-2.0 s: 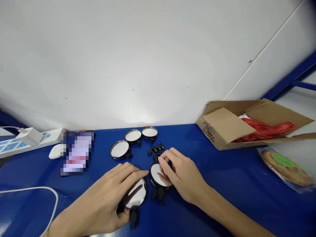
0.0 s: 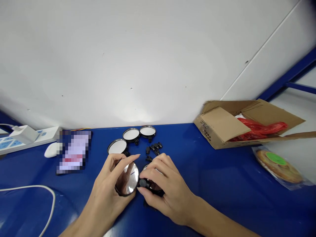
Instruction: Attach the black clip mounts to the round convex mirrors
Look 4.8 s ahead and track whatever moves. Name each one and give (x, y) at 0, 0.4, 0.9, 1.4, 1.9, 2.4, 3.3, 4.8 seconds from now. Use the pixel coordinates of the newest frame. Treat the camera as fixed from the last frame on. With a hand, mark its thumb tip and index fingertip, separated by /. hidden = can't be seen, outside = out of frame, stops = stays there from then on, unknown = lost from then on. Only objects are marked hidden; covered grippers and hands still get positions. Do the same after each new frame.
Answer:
round convex mirror: (127, 178) (125, 177) (127, 180) (125, 176) (103, 162) (111, 164) (126, 177) (146, 130)
black clip mount: (144, 183) (143, 184) (142, 196) (145, 179) (170, 140) (155, 149) hidden hidden
left hand: (131, 179)/(138, 156) (132, 180)/(142, 168) (125, 184)/(146, 183) (130, 178)/(142, 170) (112, 158)/(119, 147) (119, 163)/(129, 152) (129, 176)/(137, 156) (128, 169)/(129, 148)
right hand: (142, 185)/(140, 180) (139, 186)/(143, 181) (142, 193)/(142, 191) (146, 181)/(144, 175) (171, 140)/(168, 138) (158, 152)/(153, 147) (142, 180)/(143, 178) (146, 133)/(152, 138)

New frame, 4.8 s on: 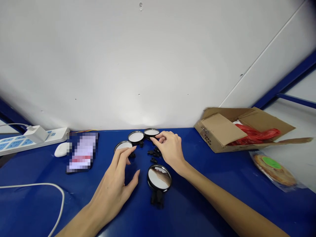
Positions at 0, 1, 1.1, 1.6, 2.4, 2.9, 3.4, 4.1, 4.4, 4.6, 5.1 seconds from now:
round convex mirror: (159, 177) (159, 177) (159, 177) (159, 177) (155, 178) (150, 163) (150, 170) (146, 162) (146, 167) (143, 172) (145, 171)
black clip mount: hidden hidden hidden hidden (153, 207) (150, 194) (151, 184) (153, 173) (154, 176) (152, 182) (159, 176)
left hand: (135, 169)/(137, 148) (138, 172)/(143, 154) (140, 177)/(145, 157) (151, 214)/(154, 167) (148, 214)/(154, 166) (147, 187)/(143, 154) (140, 170)/(134, 150) (146, 164)/(140, 166) (154, 172)/(145, 178) (153, 180)/(143, 182) (153, 174)/(145, 179)
right hand: (151, 136)/(156, 141) (160, 167)/(156, 159) (159, 168)/(156, 160) (154, 174)/(149, 167) (154, 172)/(149, 164) (152, 179)/(157, 194) (155, 173)/(162, 188) (154, 174)/(148, 172) (156, 178)/(150, 173) (153, 184)/(151, 184) (161, 175)/(158, 177)

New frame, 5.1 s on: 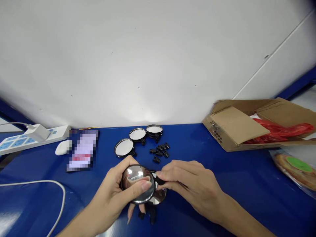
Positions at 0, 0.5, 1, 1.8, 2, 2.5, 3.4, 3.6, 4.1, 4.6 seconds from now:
round convex mirror: (138, 184) (135, 180) (130, 169) (127, 170) (129, 171) (133, 170) (139, 133) (136, 129) (137, 133) (137, 133)
black clip mount: (160, 180) (158, 173) (164, 155) (163, 159) (162, 161) hidden hidden hidden hidden hidden
left hand: (152, 180)/(144, 184) (145, 170)/(137, 175) (142, 160)/(136, 166) (141, 162)/(135, 165) (143, 163)/(137, 166) (137, 160)/(139, 165) (125, 153)/(128, 151) (122, 152)/(121, 151) (119, 150)/(120, 151) (125, 154)/(125, 155)
right hand: (162, 180)/(159, 181) (165, 170)/(165, 166) (163, 158)/(161, 155) (165, 161)/(163, 159) (166, 162)/(165, 161) (159, 167)/(154, 159) (151, 139)/(150, 139) (144, 134)/(143, 134) (141, 139)/(144, 141) (153, 146)/(153, 147)

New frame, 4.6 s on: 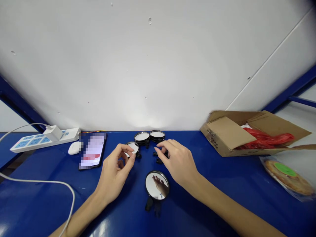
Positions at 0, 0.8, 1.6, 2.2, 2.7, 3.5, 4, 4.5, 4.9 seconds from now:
round convex mirror: (157, 185) (157, 187) (142, 168) (142, 167) (141, 173) (132, 161) (135, 164) (136, 165) (137, 166)
black clip mount: (149, 204) hidden hidden (158, 175) (158, 179) (168, 157) (169, 151) (166, 152) (165, 152)
left hand: (135, 153)/(133, 154) (153, 200)/(163, 174) unknown
right hand: (158, 148)/(157, 149) (165, 161)/(163, 164) (145, 199)/(156, 190) (154, 173)/(156, 172) (155, 178)/(156, 180) (169, 158)/(170, 161) (169, 152)/(167, 150) (167, 153)/(163, 149) (167, 153)/(162, 149)

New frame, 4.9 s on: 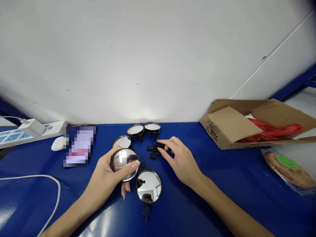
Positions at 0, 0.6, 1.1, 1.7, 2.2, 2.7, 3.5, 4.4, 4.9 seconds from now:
round convex mirror: (125, 165) (126, 166) (120, 138) (120, 142) stops
round convex mirror: (149, 186) (149, 186) (149, 186) (149, 186) (149, 186) (149, 186) (149, 186) (136, 170) (131, 164)
black clip mount: (147, 213) (147, 213) (147, 213) (147, 213) (147, 213) (147, 213) (147, 213) (139, 193) (140, 186)
left hand: (143, 163)/(133, 164) (143, 164)/(133, 162) (102, 139)/(104, 137) (101, 132)/(115, 135) (103, 133)/(115, 135) (103, 133)/(115, 135) (139, 184)/(140, 157) (141, 168)/(133, 146) (135, 164)/(117, 141)
right hand: (161, 148)/(157, 143) (144, 172)/(142, 167) (128, 143)/(131, 144) (126, 148)/(129, 148) (131, 149)/(133, 149) (130, 150)/(132, 148) (155, 160)/(152, 165) (144, 177)/(148, 170) (134, 193)/(144, 190)

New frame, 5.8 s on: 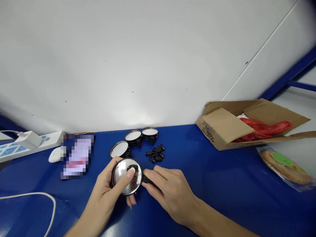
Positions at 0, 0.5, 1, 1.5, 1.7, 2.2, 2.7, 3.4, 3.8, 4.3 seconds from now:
round convex mirror: (127, 176) (128, 177) (132, 192) (127, 181) (127, 178) (127, 177) (125, 174) (138, 148) (131, 132) (132, 134)
black clip mount: (147, 179) (148, 182) (149, 206) (158, 183) (168, 147) (164, 150) hidden hidden hidden hidden
left hand: (134, 166)/(132, 169) (142, 171)/(134, 173) (144, 190)/(136, 190) (140, 177)/(132, 180) (138, 172)/(131, 177) (138, 170)/(132, 175) (138, 167)/(132, 172) (129, 165)/(134, 169) (137, 173)/(124, 197) (140, 178)/(135, 188)
right hand: (144, 180)/(145, 182) (141, 184)/(145, 184) (144, 222)/(143, 216) (151, 189)/(154, 187) (164, 148)/(163, 149) (167, 147)/(167, 151) (147, 183)/(144, 181) (150, 158)/(150, 156) (135, 137)/(138, 140) (135, 137)/(137, 139)

